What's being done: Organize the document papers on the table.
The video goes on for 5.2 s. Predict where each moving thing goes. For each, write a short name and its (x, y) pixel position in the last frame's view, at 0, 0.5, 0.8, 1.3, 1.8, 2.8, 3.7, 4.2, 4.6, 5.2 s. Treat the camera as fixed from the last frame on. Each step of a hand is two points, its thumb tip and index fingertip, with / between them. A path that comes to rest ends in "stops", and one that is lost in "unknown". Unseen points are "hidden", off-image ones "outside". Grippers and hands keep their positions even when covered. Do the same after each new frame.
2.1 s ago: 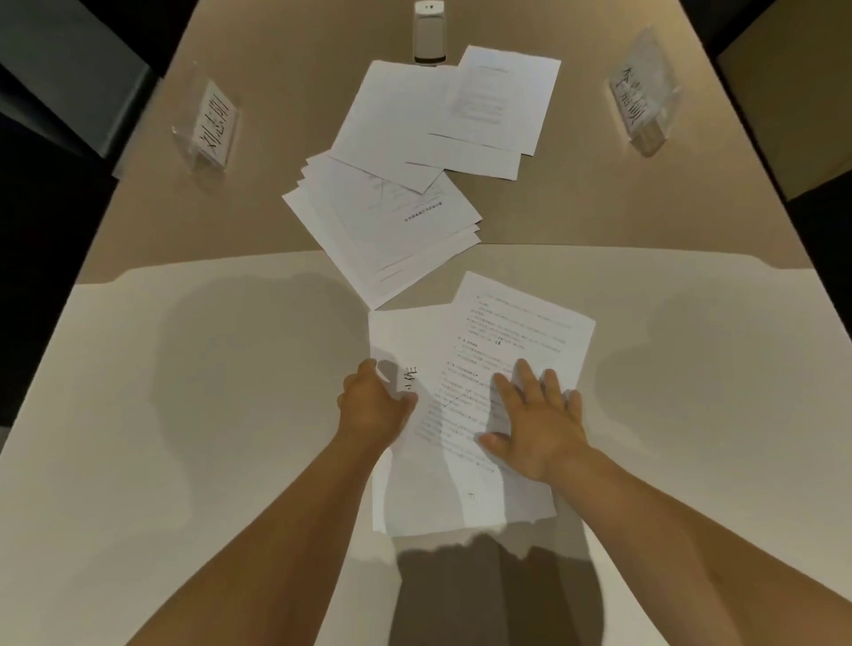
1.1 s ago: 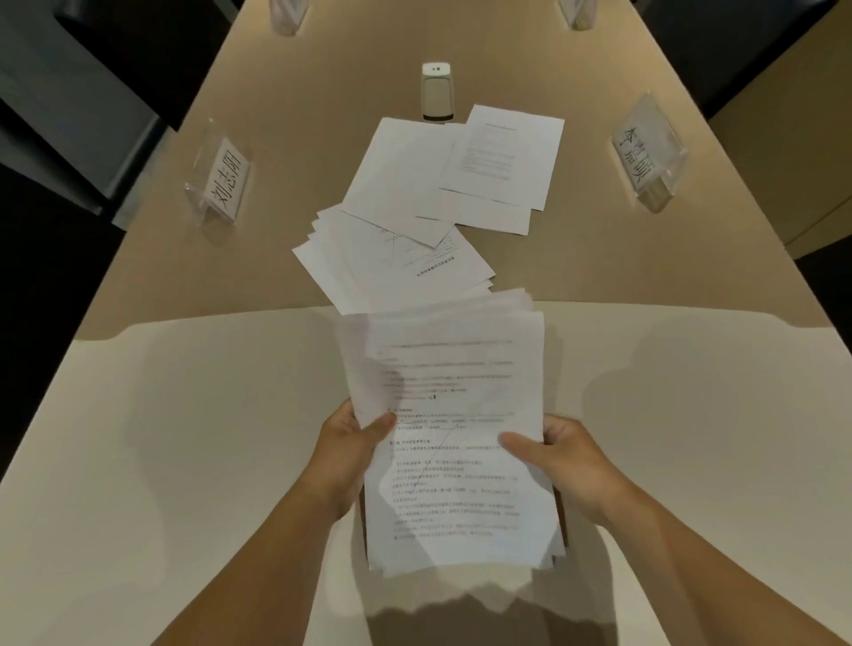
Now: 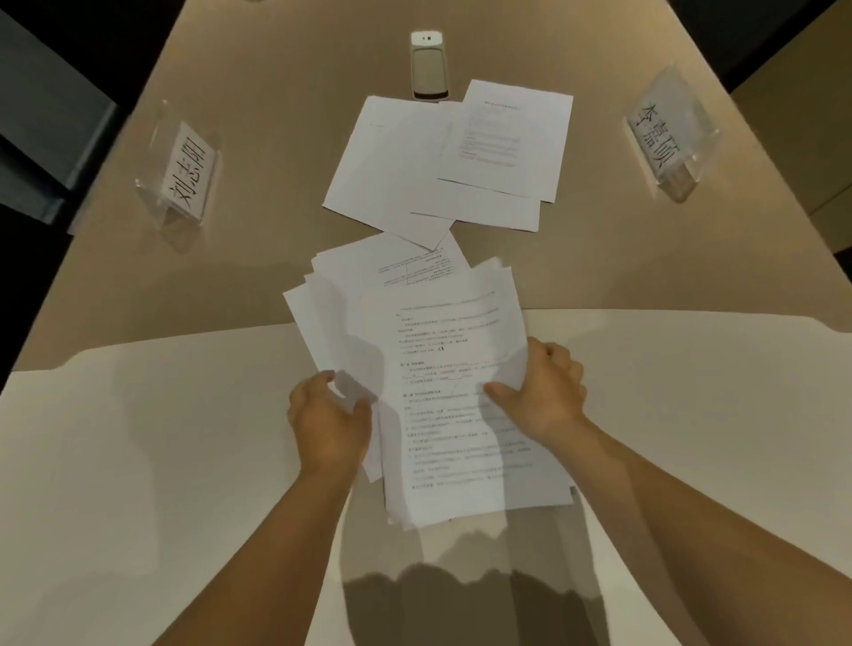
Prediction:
stack of printed papers: (453, 393) (425, 420) (417, 441) (417, 337) (431, 299) (537, 360) hidden hidden hidden outside
fanned pile of white papers: (366, 300) (385, 295) (379, 306) (450, 136) hidden hidden hidden hidden hidden hidden
left hand: (365, 394)/(334, 370) (376, 388)/(366, 391) (370, 403)/(355, 384) (348, 346)/(330, 316) (368, 349)/(339, 309) (408, 372)/(426, 320) unknown
right hand: (486, 380)/(525, 345) (458, 418)/(478, 374) (448, 435)/(461, 396) (498, 346)/(500, 321) (496, 350)/(522, 300) (619, 421)/(602, 402) unknown

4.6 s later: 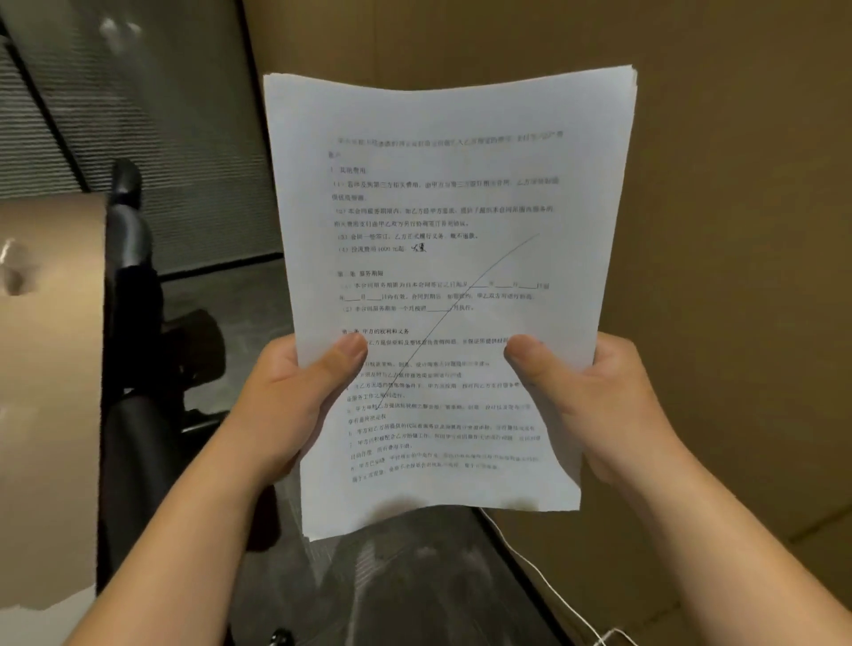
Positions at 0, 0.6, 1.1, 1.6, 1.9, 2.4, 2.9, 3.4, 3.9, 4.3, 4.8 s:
stack of printed papers: (446, 304) (179, 158) outside outside outside outside outside outside outside outside outside
left hand: (358, 342)/(386, 329) (133, 187)/(151, 179) outside outside outside outside outside outside outside outside outside
right hand: (517, 342)/(500, 340) (227, 173)/(218, 173) outside outside outside outside outside outside outside outside outside

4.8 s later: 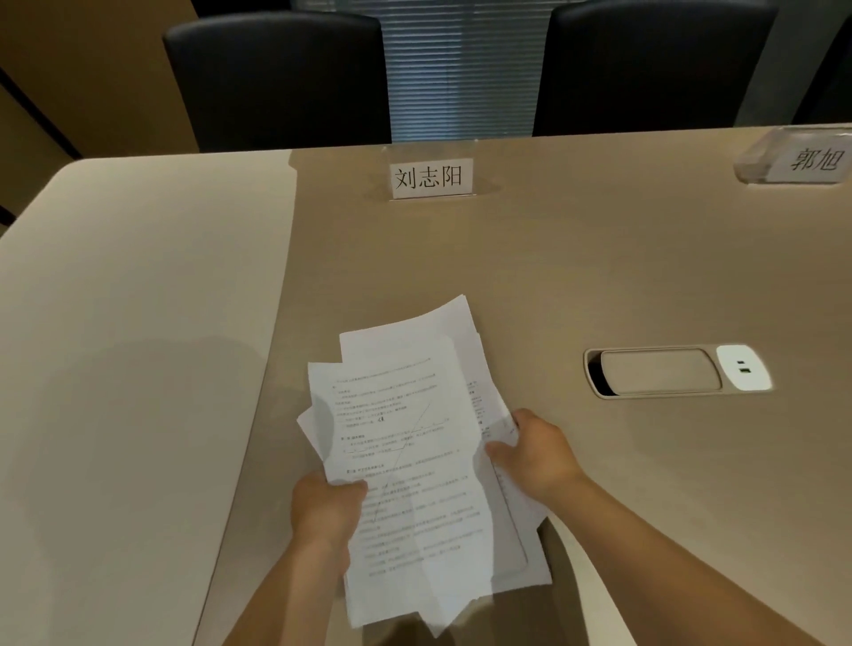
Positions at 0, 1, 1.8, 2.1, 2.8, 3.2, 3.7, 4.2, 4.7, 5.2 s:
stack of printed papers: (413, 473) (443, 442) (444, 348) (452, 328) (467, 380) (481, 398) (481, 400) (477, 406) (471, 360) (470, 374)
loose overlapping white sheets: (473, 406) (480, 289) (567, 254) (554, 225) hidden hidden hidden hidden hidden hidden
left hand: (365, 488)/(367, 475) (383, 434)/(382, 411) (369, 360)/(370, 336) (374, 336)/(367, 309) (436, 355)/(449, 345) (466, 367)/(460, 345) (362, 408)/(363, 360) (372, 404)/(362, 386) (370, 392)/(358, 364) (378, 405)/(370, 386)
right hand: (487, 440)/(499, 424) (499, 457)/(491, 417) (528, 354)/(535, 328) (515, 360)/(517, 330) (559, 384)/(571, 325) (572, 400)/(567, 378) (585, 399)/(575, 379) (581, 407)/(592, 357) (573, 381)/(595, 346) (543, 403)/(557, 374)

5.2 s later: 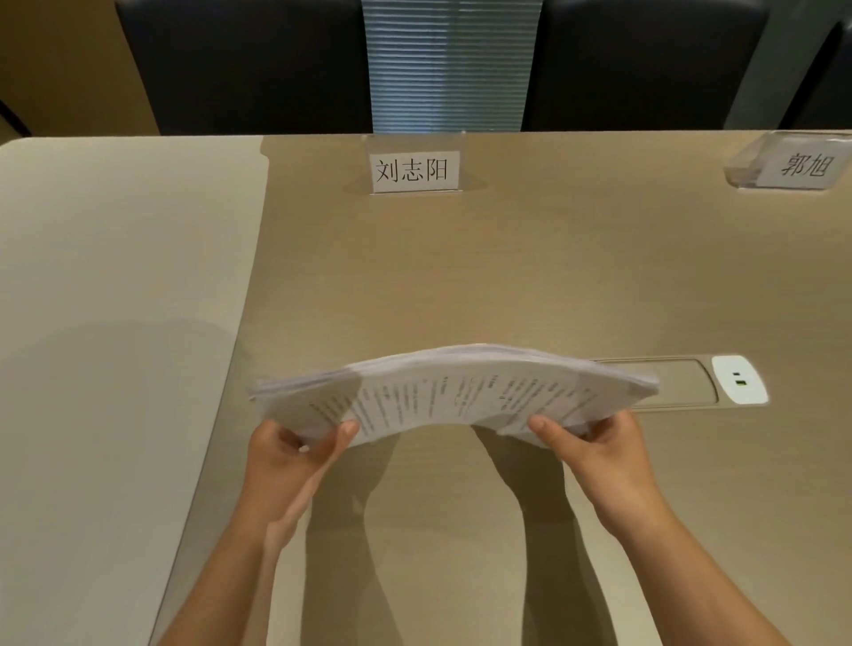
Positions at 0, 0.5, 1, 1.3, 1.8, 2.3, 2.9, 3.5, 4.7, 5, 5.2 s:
stack of printed papers: (455, 390) (453, 379) (445, 372) (440, 378) (583, 409) hidden hidden hidden hidden outside outside
left hand: (352, 425)/(342, 404) (354, 412)/(348, 397) (346, 416)/(351, 386) (327, 436)/(331, 388) (462, 611)/(421, 513) unknown
right hand: (536, 422)/(551, 389) (531, 418)/(538, 395) (533, 406)/(538, 371) (585, 391)/(586, 359) (602, 497)/(617, 461) unknown

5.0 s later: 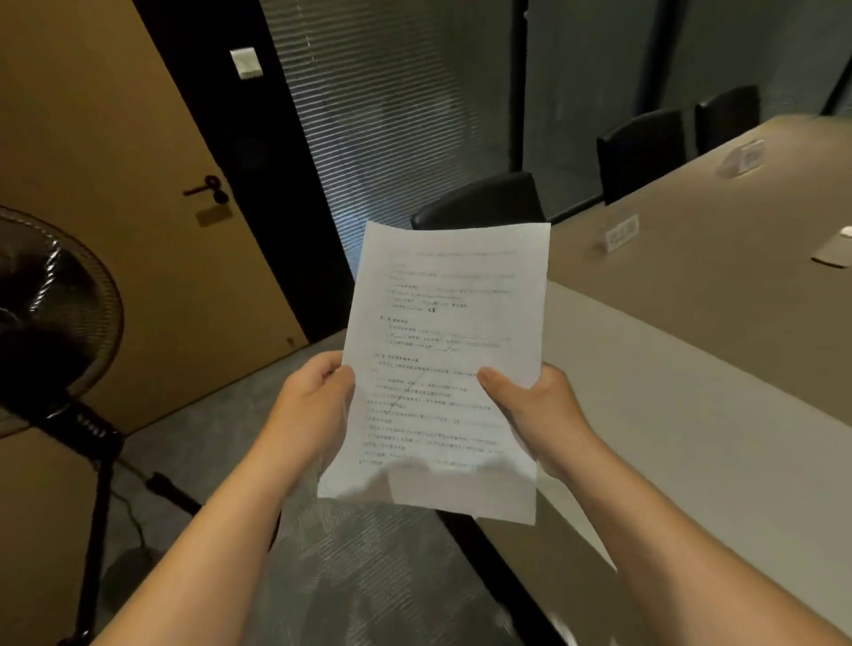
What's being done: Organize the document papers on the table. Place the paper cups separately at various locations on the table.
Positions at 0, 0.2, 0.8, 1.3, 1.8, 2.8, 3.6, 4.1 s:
stack of printed papers: (439, 366) (433, 325) (423, 321) (416, 338) (417, 336) (428, 329) stops
left hand: (351, 369)/(372, 363) (361, 323)/(382, 317) (392, 303)/(405, 301) (390, 321)/(398, 322) (395, 319)/(402, 319) (531, 372)/(537, 374) (832, 615)/outside outside
right hand: (481, 370)/(478, 355) (465, 335)/(465, 326) (440, 329)/(446, 331) (441, 356)/(445, 352) (442, 363)/(445, 359) (558, 423)/(566, 420) outside outside

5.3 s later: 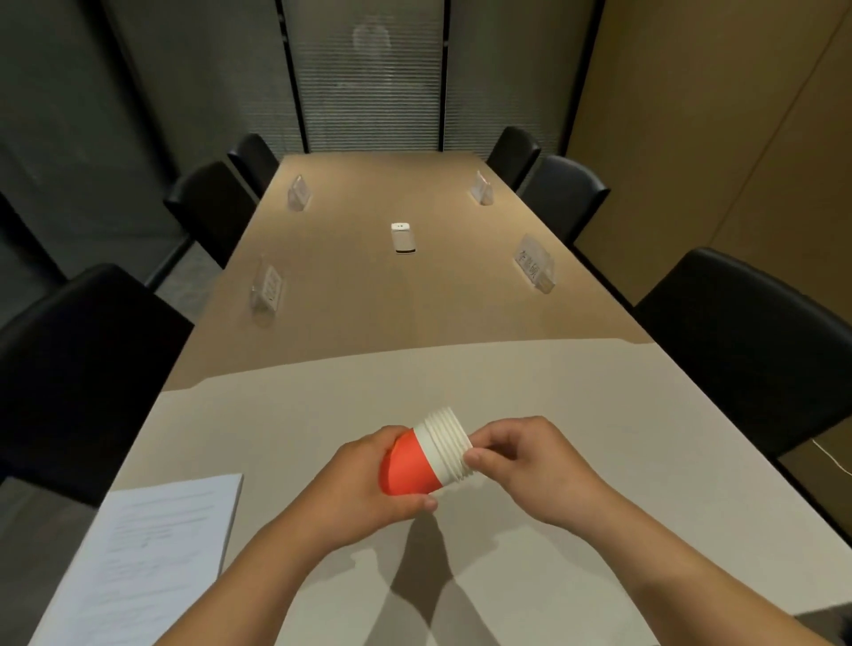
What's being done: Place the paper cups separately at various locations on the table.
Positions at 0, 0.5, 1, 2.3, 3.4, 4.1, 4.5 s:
stack of red paper cups: (423, 457) (322, 470) outside outside (177, 224) (182, 159) (234, 159)
red paper cup: hidden (363, 431) (100, 415) (132, 338) (233, 348) (233, 348) hidden
red paper cup: hidden hidden hidden hidden hidden (180, 150) (256, 161)
left hand: (438, 508)/(424, 439) (338, 520)/(318, 444) (20, 578)/outside outside (159, 228)/(181, 212) (170, 164)/(183, 151) (226, 164)/(235, 151)
right hand: (467, 453)/(463, 461) (369, 459)/(384, 458) (133, 411)/(130, 424) (109, 340)/(121, 344) (158, 217)/(164, 219) (171, 157)/(172, 160) (254, 163)/(253, 166)

